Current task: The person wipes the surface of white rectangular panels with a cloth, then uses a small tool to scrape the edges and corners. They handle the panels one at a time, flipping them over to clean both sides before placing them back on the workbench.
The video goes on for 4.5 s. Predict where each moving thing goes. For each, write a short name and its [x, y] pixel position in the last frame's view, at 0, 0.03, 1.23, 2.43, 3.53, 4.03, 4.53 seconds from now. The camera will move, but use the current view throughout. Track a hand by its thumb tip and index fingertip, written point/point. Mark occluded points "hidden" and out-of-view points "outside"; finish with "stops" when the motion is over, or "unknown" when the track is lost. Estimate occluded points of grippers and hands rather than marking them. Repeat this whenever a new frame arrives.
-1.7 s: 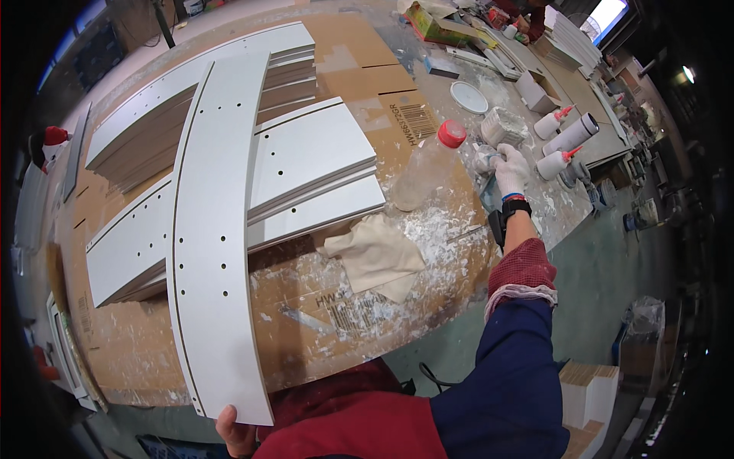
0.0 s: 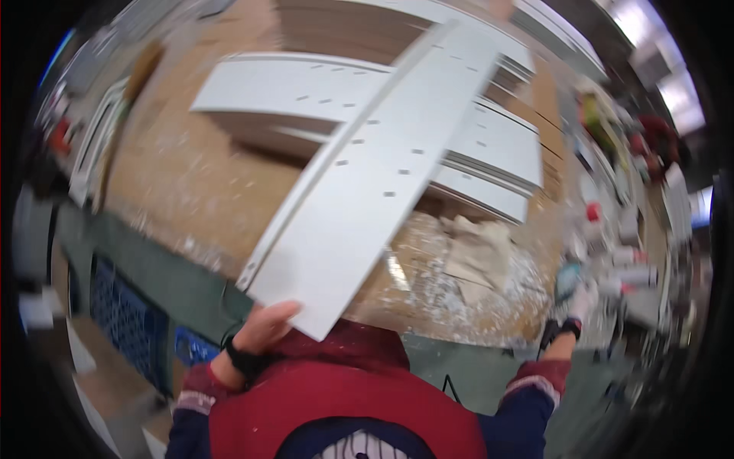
white panel with drilled holes: [384, 155] [383, 155] [304, 197] [307, 192] [316, 174] [145, 151] [174, 160]
small blue scraper tool: hidden hidden [224, 287] [229, 296] [502, 223] [466, 215] [446, 211]
left hand: [294, 305]/[304, 278] [301, 305]/[311, 275] [349, 301]/[361, 260] [350, 296]/[357, 259] [236, 326]/[244, 277] [151, 308]/[140, 274] [155, 259]/[154, 239]
right hand: [579, 285]/[580, 281] [581, 283]/[581, 278] [237, 285]/[210, 267] [236, 292]/[221, 279] [513, 227]/[515, 202] [484, 206]/[478, 192] [465, 200]/[458, 190]

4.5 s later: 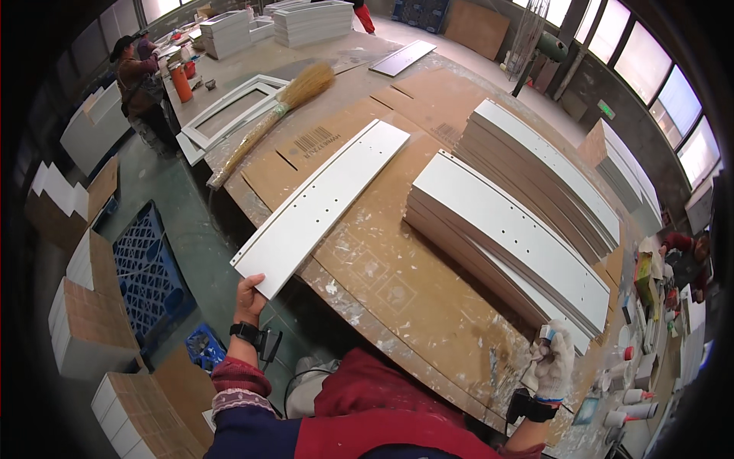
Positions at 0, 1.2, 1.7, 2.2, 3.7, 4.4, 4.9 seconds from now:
white panel with drilled holes: [326, 200] [314, 195] [334, 176] [322, 176] stops
small blue scraper tool: [546, 335] hidden hidden hidden [555, 372] [570, 397] [569, 389]
left hand: [260, 276]/[264, 256] [361, 144]/[343, 125] [376, 155]/[364, 126] [361, 215]/[355, 184] [362, 251]/[365, 243] [405, 179]/[388, 157] [411, 202]/[389, 177]
right hand: [562, 331]/[555, 323] [555, 310]/[548, 310] [547, 297]/[541, 296] [535, 280]/[531, 280] [553, 377]/[560, 369] [563, 406]/[566, 401] [547, 378]/[565, 370]

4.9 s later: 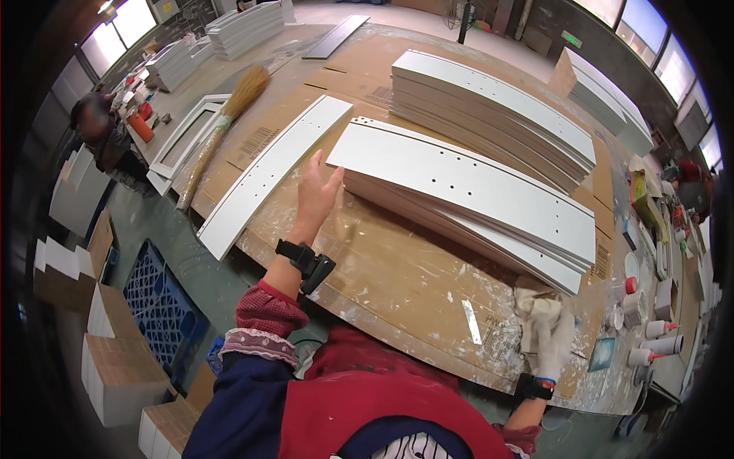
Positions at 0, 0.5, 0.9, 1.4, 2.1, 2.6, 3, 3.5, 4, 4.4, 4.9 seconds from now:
white panel with drilled holes: [264, 176] [264, 173] [266, 184] [274, 179] [284, 156] [265, 172] stops
white panel with drilled holes: [468, 178] [468, 178] [468, 178] [468, 178] [468, 178] [465, 177] [462, 184] [472, 190] [450, 222] [466, 231] [467, 233]
beige cloth: [534, 310] [387, 268] [301, 164] [398, 102] [252, 185] [578, 228] [484, 195] [553, 231] [421, 218] [541, 216] [355, 254]
left hand: [340, 171]/[317, 154] [265, 228]/[247, 210] [282, 236]/[261, 216] [289, 245]/[262, 221] [276, 231]/[267, 212] [348, 153]/[340, 149] [340, 163]/[329, 155] [333, 197]/[328, 188] [341, 266]/[350, 241] [348, 305]/[368, 271] [344, 315]/[357, 273]
right hand: [545, 324]/[565, 311] [409, 279]/[405, 250] [287, 162]/[283, 146] [387, 109]/[392, 102] [239, 174]/[236, 163] [599, 202]/[606, 182] [483, 221]/[492, 184] [556, 211]/[556, 200] [432, 236]/[417, 212] [544, 200]/[538, 179] [383, 285]/[347, 246]

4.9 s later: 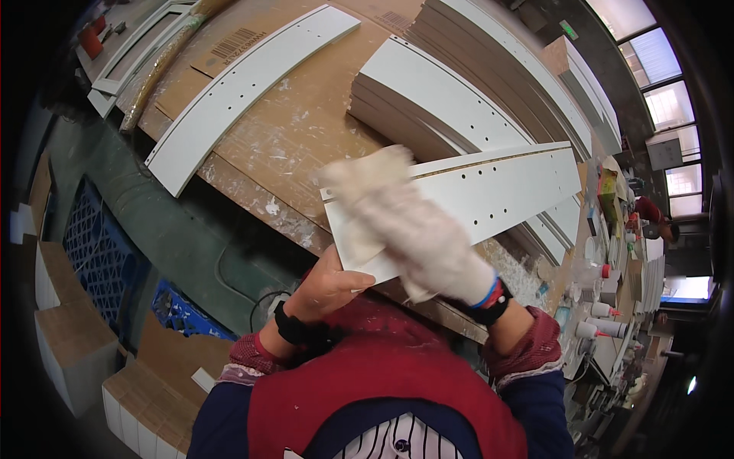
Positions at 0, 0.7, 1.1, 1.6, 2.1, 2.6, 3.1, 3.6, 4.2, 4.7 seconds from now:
white panel with drilled holes: [493, 193] [503, 194] [506, 190] [496, 202] [504, 202] [526, 185] [485, 183] [468, 185] [456, 178] [465, 174]
beige cloth: [369, 195] [410, 207] [430, 169] [543, 209] [519, 249] [537, 224] [428, 162] [534, 154] [527, 159] [557, 185]
left hand: [371, 277]/[380, 222] [305, 240]/[371, 219] [387, 284]/[395, 242] [354, 322]/[370, 248] [349, 268]/[350, 239] [289, 254]/[288, 218] [295, 260]/[299, 230] [277, 257]/[290, 232] [273, 260]/[279, 234] [273, 258]/[279, 231]
right hand: [413, 239]/[383, 189] [436, 253]/[418, 212] [443, 211]/[430, 171] [562, 223]/[559, 193] [541, 255]/[542, 234] [551, 247]/[567, 220] [447, 197]/[447, 144] [513, 176]/[513, 151] [533, 163]/[539, 144] [576, 155]/[577, 140]

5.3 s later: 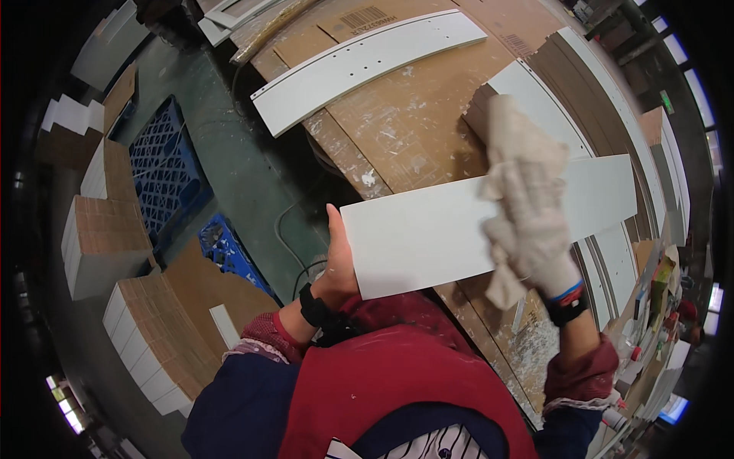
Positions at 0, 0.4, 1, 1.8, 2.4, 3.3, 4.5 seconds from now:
white panel with drilled holes: [510, 220] [494, 224] [564, 193] [526, 221] [469, 196] [463, 202] [467, 219]
beige cloth: [518, 184] [416, 219] [616, 261] stops
small blue scraper tool: [577, 354] [577, 354] [577, 354] [577, 354] [577, 354] [583, 354] [649, 198]
left hand: [327, 200]/[405, 202] [333, 213]/[382, 198] [345, 275]/[359, 235] [337, 244]/[359, 231] [353, 244]/[369, 242] [356, 249]/[370, 243] [358, 259]/[372, 253]
right hand: [495, 225]/[511, 172] [452, 293]/[422, 260] [638, 247]/[645, 240] [537, 239]/[533, 225] [542, 333]/[550, 325] [577, 357]/[585, 352] [660, 200]/[656, 201]

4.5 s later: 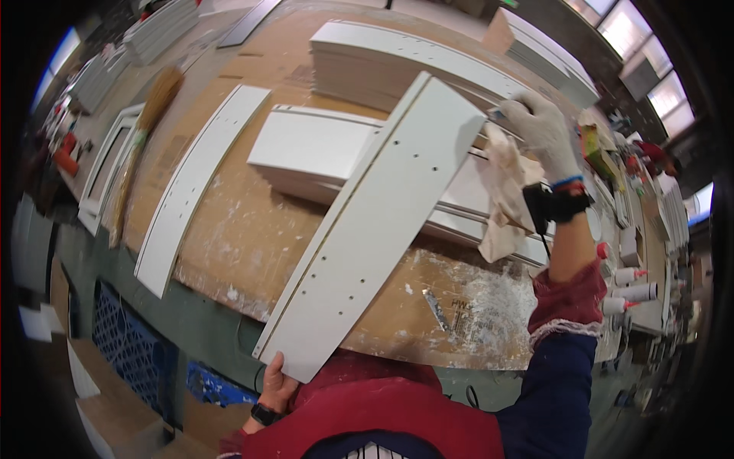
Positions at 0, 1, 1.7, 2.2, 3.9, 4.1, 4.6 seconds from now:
white panel with drilled holes: [347, 262] [349, 262] [171, 173] [192, 182] [185, 183] stops
white panel with drilled holes: [353, 146] [353, 146] [353, 146] [353, 146] [413, 235] [416, 238] [386, 264]
beige cloth: [505, 195] [505, 195] [505, 195] [505, 195] [484, 196] [424, 217] [494, 180]
small blue scraper tool: [495, 115] [479, 309] [482, 308] [484, 300] [492, 309] stops
left hand: [278, 351]/[291, 337] [277, 381]/[277, 335] [139, 281]/[138, 257] [151, 261]/[158, 252] [263, 241]/[280, 232] [287, 266]/[296, 243] [265, 335]/[266, 301]
right hand: [510, 105]/[511, 108] [500, 290]/[496, 291] [497, 292]/[491, 299] [499, 291]/[493, 297] [475, 204]/[493, 185] [417, 225]/[420, 188] [489, 194]/[499, 178]

